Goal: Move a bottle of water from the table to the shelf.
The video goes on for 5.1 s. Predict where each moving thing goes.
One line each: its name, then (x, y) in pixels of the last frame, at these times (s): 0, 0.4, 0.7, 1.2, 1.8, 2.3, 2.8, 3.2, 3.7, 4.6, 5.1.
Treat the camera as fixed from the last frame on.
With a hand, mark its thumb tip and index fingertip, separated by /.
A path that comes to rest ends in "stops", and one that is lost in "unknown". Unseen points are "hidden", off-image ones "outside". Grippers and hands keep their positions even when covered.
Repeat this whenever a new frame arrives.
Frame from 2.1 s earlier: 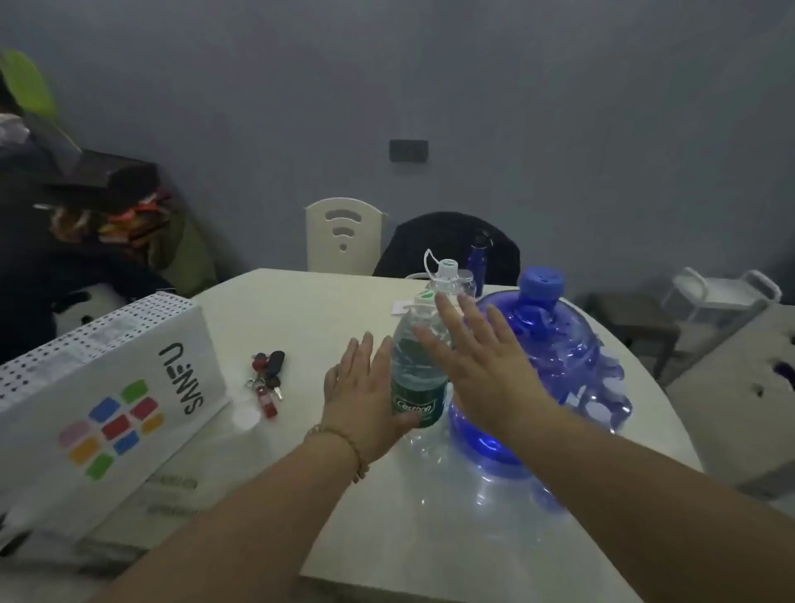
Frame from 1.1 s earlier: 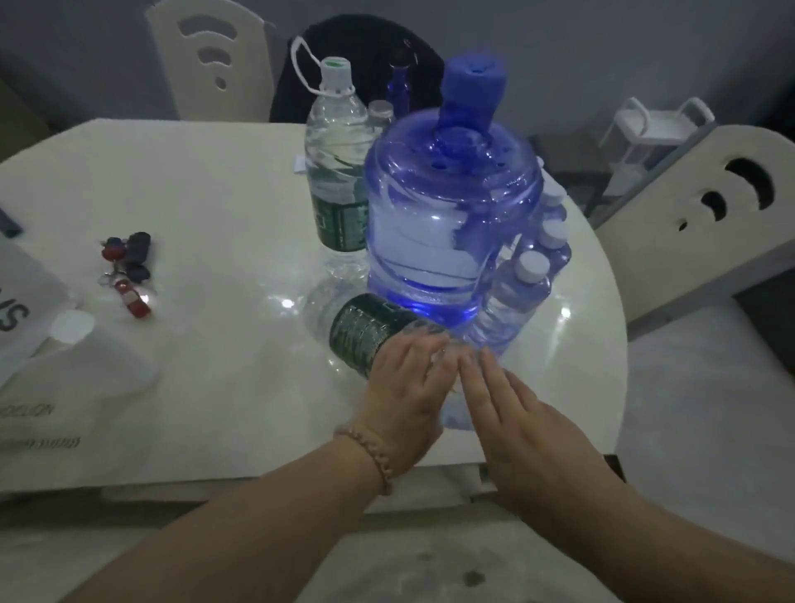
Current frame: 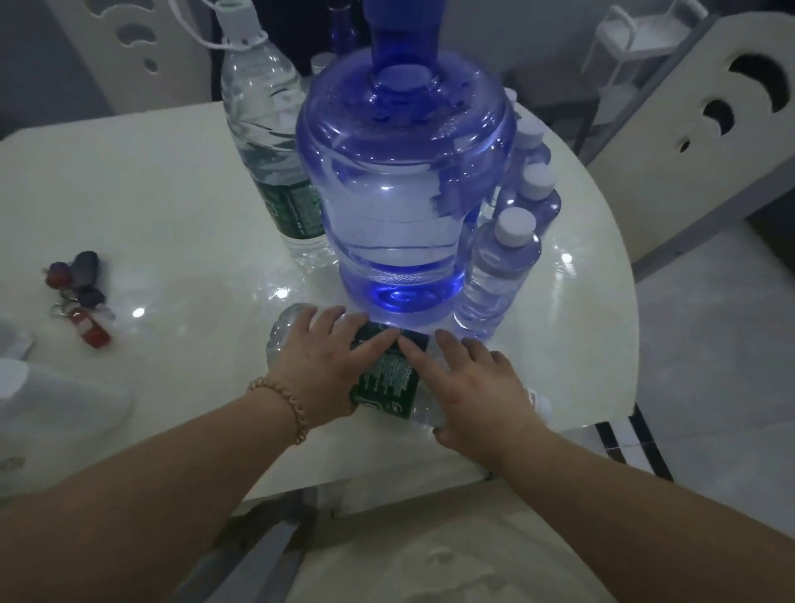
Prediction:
large green-label water bottle: (395, 370) (644, 402) outside outside outside outside outside (695, 5) (688, 6) outside outside
left hand: (360, 404)/(391, 330) (586, 428)/(627, 349) outside outside outside outside outside (663, 20)/(694, 8) (655, 25)/(690, 12) (675, 33)/(672, 8) outside
right hand: (431, 428)/(404, 333) (687, 484)/(668, 358) outside outside outside outside (733, 5)/outside (690, 31)/(700, 15) (677, 34)/(692, 17) (677, 28)/(694, 3) outside

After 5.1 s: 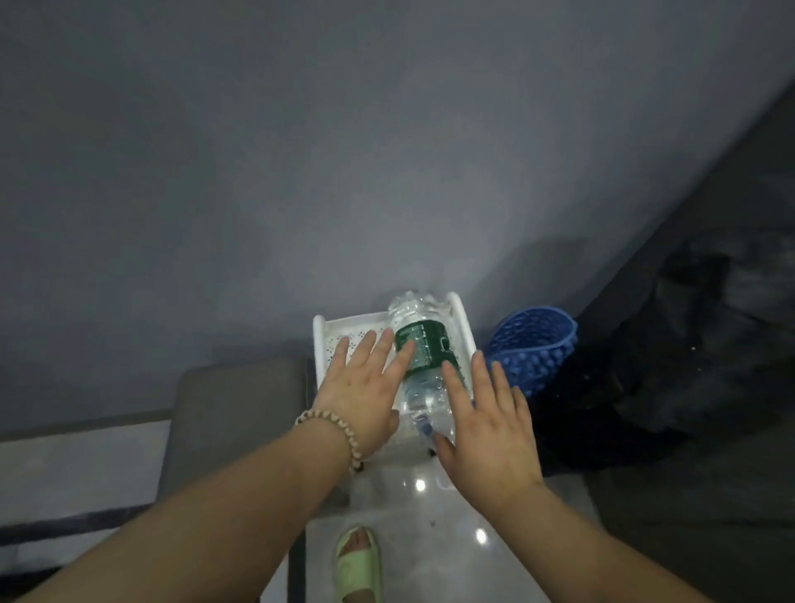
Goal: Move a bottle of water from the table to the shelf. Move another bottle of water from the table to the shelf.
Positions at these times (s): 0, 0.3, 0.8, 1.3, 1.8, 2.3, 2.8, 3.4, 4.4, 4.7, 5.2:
left hand: (402, 403)/(411, 332) outside/(302, 496) unknown
right hand: (425, 418)/(449, 354) (398, 600)/(387, 473) unknown

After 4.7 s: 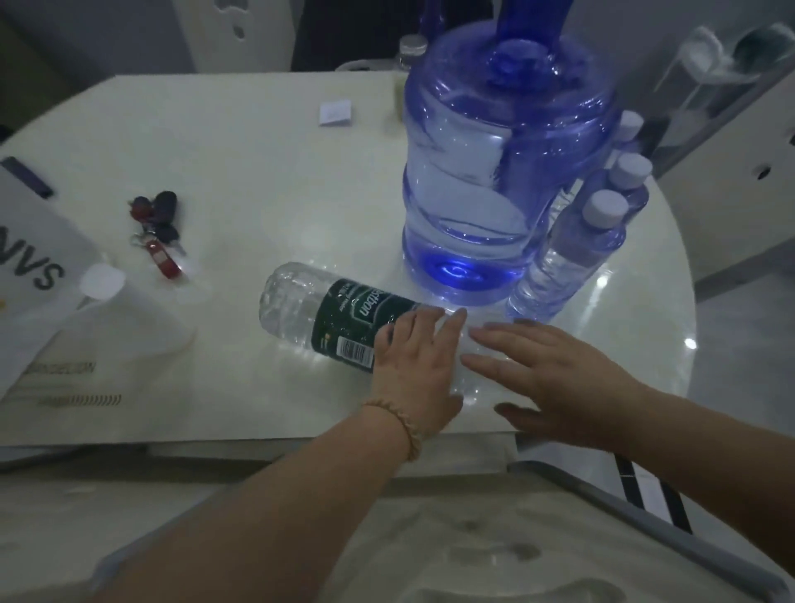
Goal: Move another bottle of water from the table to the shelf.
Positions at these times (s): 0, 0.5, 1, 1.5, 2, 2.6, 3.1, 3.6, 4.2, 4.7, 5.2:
large green-label water bottle: (366, 326) (371, 348) (382, 350) (695, 367) outside outside outside outside (765, 60) (723, 72) (704, 93)
left hand: (459, 393)/(463, 309) (358, 389)/(392, 299) (334, 382)/(378, 307) (721, 428)/outside outside outside outside outside outside (742, 19)/(784, 14) (718, 41)/(757, 36)
right hand: (497, 418)/(459, 349) (415, 418)/(400, 316) (431, 417)/(401, 318) outside outside outside outside outside outside (768, 28)/outside (738, 48)/(770, 25)

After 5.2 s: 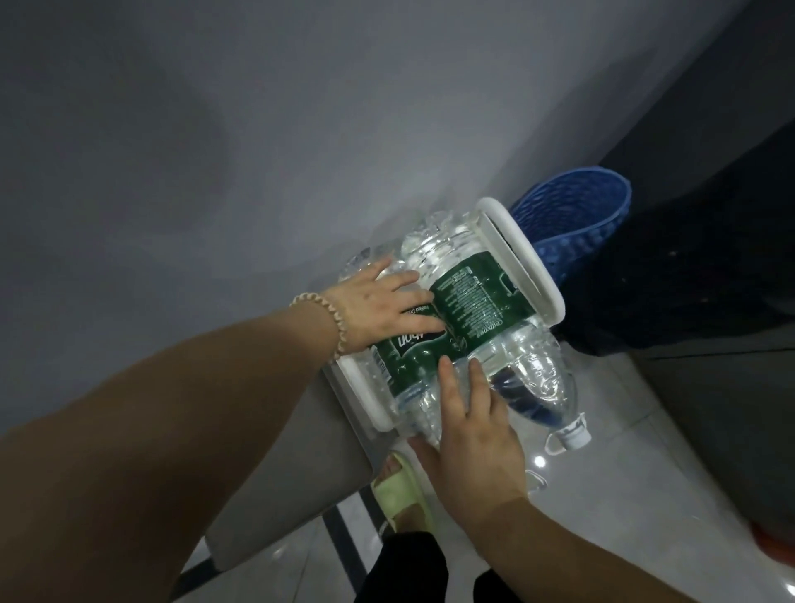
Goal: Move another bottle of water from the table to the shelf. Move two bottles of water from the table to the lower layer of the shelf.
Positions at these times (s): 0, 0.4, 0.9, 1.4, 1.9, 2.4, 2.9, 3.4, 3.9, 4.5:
left hand: (372, 317)/(447, 316) (369, 332)/(451, 301) (512, 478)/(513, 390) unknown
right hand: (404, 431)/(454, 354) (411, 434)/(456, 352) (558, 521)/(588, 409) unknown

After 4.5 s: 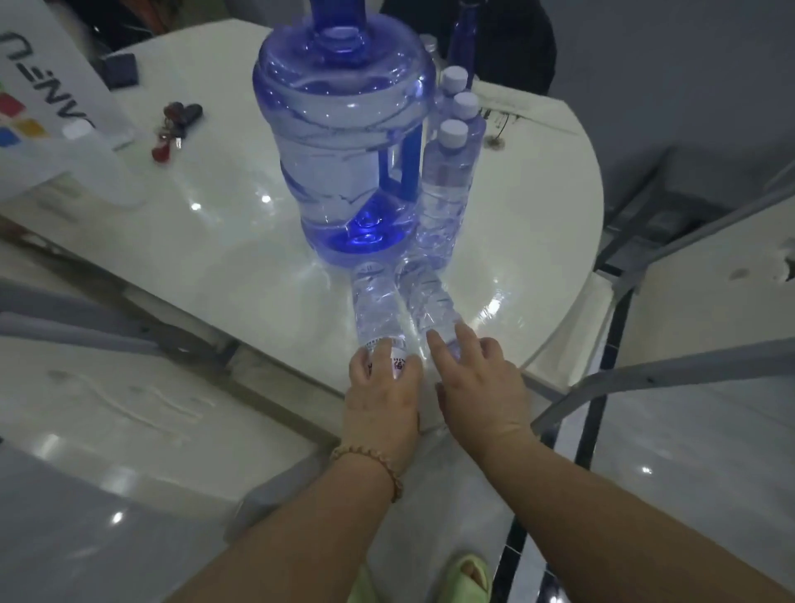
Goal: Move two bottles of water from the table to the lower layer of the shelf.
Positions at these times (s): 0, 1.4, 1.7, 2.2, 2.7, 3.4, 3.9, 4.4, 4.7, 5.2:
small clear water bottle: (379, 317) (422, 348) (589, 375) outside outside outside outside outside outside outside
small clear water bottle: (431, 308) (475, 358) (667, 402) outside outside outside outside outside outside outside
left hand: (399, 406)/(409, 374) (454, 433)/(450, 362) (635, 520)/(649, 424) outside outside outside outside outside outside outside
right hand: (446, 386)/(433, 327) (479, 443)/(474, 372) (665, 527)/(672, 441) outside outside outside outside outside outside outside

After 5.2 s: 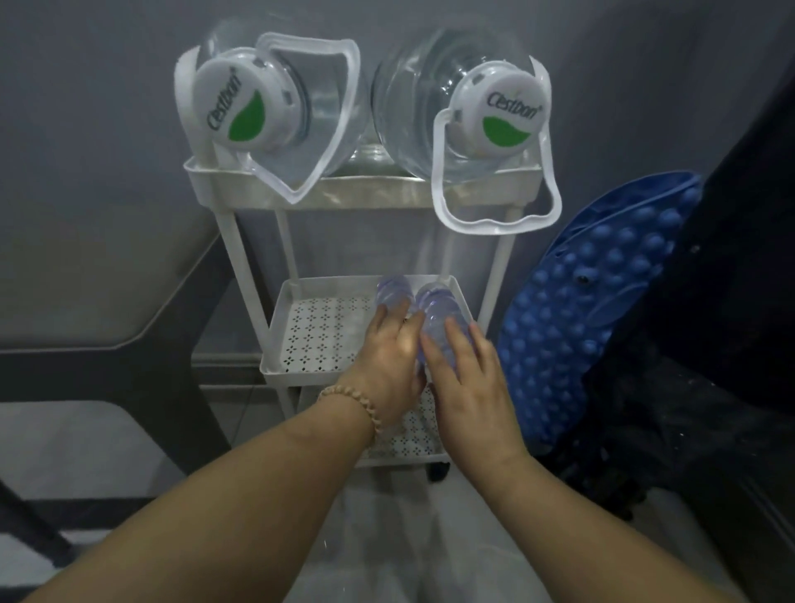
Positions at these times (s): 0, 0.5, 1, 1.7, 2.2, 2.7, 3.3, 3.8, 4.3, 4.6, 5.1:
left hand: (417, 364)/(416, 311) (418, 369)/(419, 301) (411, 372)/(420, 306) outside/(49, 368) unknown
right hand: (448, 387)/(433, 331) (433, 386)/(432, 322) (416, 391)/(431, 321) outside/(259, 306) unknown

